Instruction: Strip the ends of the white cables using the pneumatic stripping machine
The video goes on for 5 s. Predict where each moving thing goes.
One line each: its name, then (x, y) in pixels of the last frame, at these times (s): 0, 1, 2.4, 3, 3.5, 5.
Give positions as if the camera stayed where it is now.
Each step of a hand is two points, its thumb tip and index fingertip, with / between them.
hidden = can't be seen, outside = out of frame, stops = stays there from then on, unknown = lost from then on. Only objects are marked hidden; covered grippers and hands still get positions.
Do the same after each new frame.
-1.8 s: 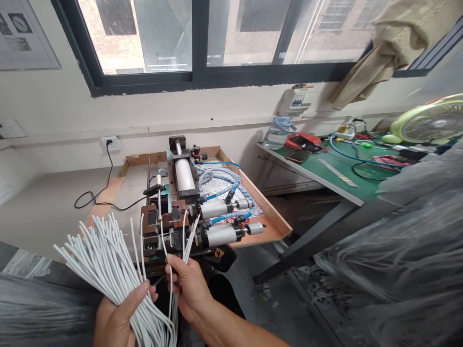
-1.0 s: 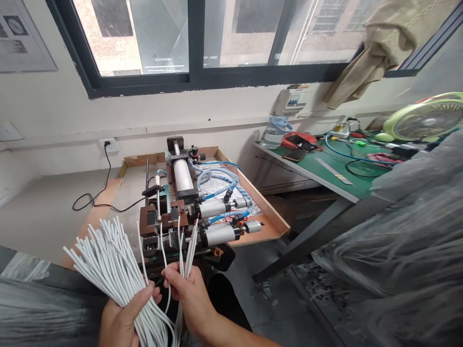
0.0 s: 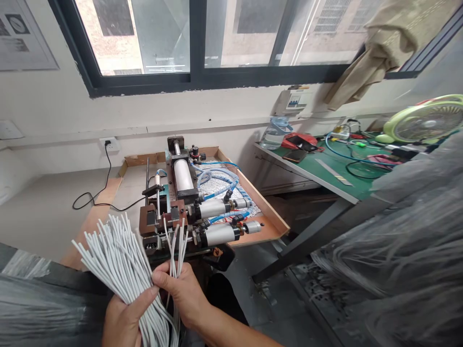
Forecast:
large bundle of white cables: (130, 278) (125, 279) (126, 280) (121, 274) (126, 278) (122, 278)
left hand: (155, 284)/(151, 270) (152, 286)/(147, 277) (153, 283)/(148, 268) (146, 281)/(142, 272) (154, 285)/(151, 272) (149, 283)/(143, 276)
right hand: (156, 274)/(157, 277) (164, 265)/(162, 271) (152, 276)/(154, 280) (164, 252)/(162, 259) (160, 268)/(160, 274) (167, 256)/(164, 260)

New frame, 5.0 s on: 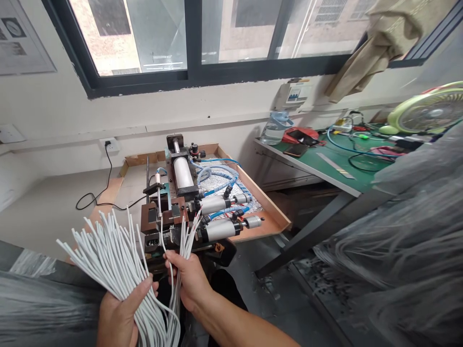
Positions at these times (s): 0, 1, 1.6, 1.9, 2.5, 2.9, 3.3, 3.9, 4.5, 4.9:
large bundle of white cables: (124, 275) (126, 274) (128, 273) (126, 273) (127, 278) (129, 277) (124, 277) (129, 275) (126, 282) (131, 281)
bunch of stripped white cables: (183, 255) (179, 256) (184, 259) (182, 255) (184, 264) (180, 259) (183, 258) (176, 257) (188, 266) (179, 267)
left hand: (151, 279)/(145, 272) (153, 278)/(147, 270) (154, 278)/(149, 269) (153, 278)/(147, 267) (154, 282)/(149, 272) (156, 281)/(149, 274) (151, 279)/(147, 272) (154, 279)/(149, 270) (153, 285)/(151, 278) (159, 288)/(154, 274)
right hand: (168, 252)/(165, 257) (163, 254)/(163, 261) (167, 258)/(168, 266) (166, 251)/(166, 259) (166, 265)/(166, 273) (160, 266)/(161, 274) (166, 259)/(167, 267) (158, 261)/(157, 265) (171, 273)/(174, 284) (160, 277)/(162, 284)

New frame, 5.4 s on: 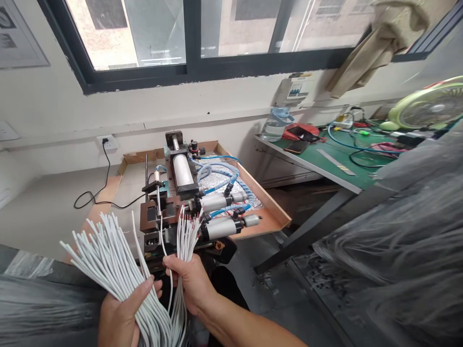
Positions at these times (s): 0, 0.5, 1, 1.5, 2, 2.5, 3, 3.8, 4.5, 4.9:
left hand: (151, 280)/(147, 274) (152, 278)/(151, 270) (149, 274)/(145, 264) (151, 276)/(148, 268) (151, 276)/(146, 270) (154, 278)/(150, 268) (152, 278)/(146, 271) (151, 278)/(147, 273) stops
right hand: (166, 260)/(169, 266) (165, 259)/(165, 268) (163, 250)/(164, 257) (167, 256)/(167, 265) (164, 254)/(164, 260) (166, 261)/(164, 267) (165, 256)/(162, 261) (169, 260)/(168, 268) (169, 256)/(167, 261) (161, 261)/(163, 264)

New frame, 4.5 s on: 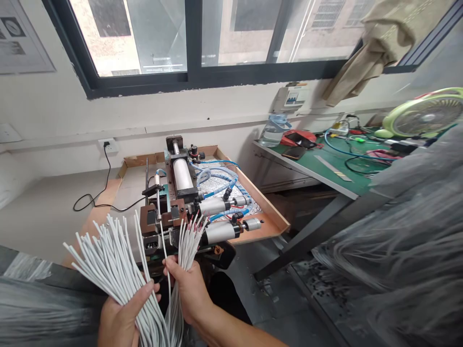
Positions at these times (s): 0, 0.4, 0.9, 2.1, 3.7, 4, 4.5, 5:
large bundle of white cables: (124, 280) (127, 281) (126, 284) (128, 285) (119, 294) (131, 303) (123, 289) hidden
bunch of stripped white cables: (185, 260) (180, 260) (189, 271) (175, 268) (237, 333) hidden hidden hidden
bunch of stripped white cables: hidden hidden hidden hidden hidden (161, 277) (166, 263) (176, 265)
left hand: (151, 285)/(147, 277) (154, 285)/(148, 279) (153, 289)/(148, 281) (157, 291)/(149, 277) (157, 307)/(150, 291) (162, 308)/(156, 293) (152, 289)/(146, 281) unknown
right hand: (168, 259)/(166, 264) (160, 264)/(162, 268) (170, 276)/(172, 282) (158, 279)/(159, 283) (259, 244)/(261, 228) (165, 290)/(161, 289) (166, 264)/(162, 274) (158, 270)/(157, 278)

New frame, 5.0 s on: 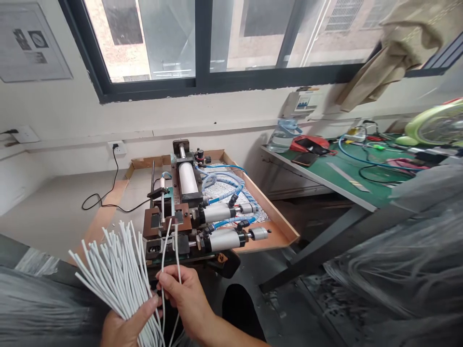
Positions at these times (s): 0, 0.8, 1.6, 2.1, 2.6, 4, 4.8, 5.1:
bunch of stripped white cables: (178, 270) (181, 269) (184, 272) (178, 263) (185, 265) (185, 272) (188, 275) (179, 269)
right hand: (159, 274)/(158, 282) (162, 272)/(162, 283) (164, 272)/(164, 283) (160, 265)/(159, 274) (169, 264)/(169, 275) (169, 271)/(167, 280) (165, 278)/(167, 289) (158, 278)/(157, 286)

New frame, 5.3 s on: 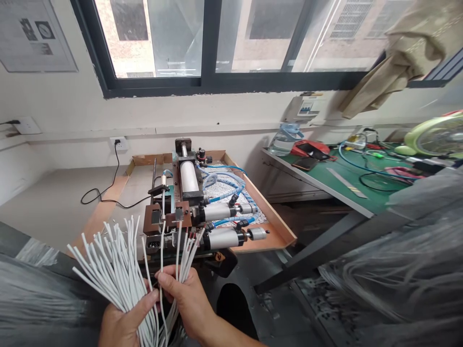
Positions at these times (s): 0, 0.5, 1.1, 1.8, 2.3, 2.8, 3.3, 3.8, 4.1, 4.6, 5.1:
large bundle of white cables: (126, 286) (125, 281) (120, 280) (123, 283) (129, 284) (120, 280) (114, 283) (115, 280) (121, 281) stops
bunch of stripped white cables: (183, 271) (179, 263) (185, 259) (186, 270) (183, 271) (184, 264) (186, 271) (187, 262) (173, 273) (183, 262) (178, 260)
left hand: (155, 288)/(154, 278) (153, 284)/(148, 276) (150, 282)/(146, 276) (154, 288)/(150, 281) (155, 289)/(153, 281) (151, 285)/(148, 279) (148, 284)/(144, 282) (145, 282)/(141, 277) (148, 279)/(145, 268) (144, 275)/(145, 272) (147, 280)/(146, 278)
right hand: (160, 273)/(158, 279) (158, 269)/(157, 276) (167, 255)/(168, 263) (167, 271)/(168, 282) (162, 273)/(160, 284) (166, 265)/(164, 273) (165, 274)/(166, 276) (167, 262)/(166, 267) (154, 284)/(152, 293) (168, 257)/(162, 267) (161, 260)/(158, 266)

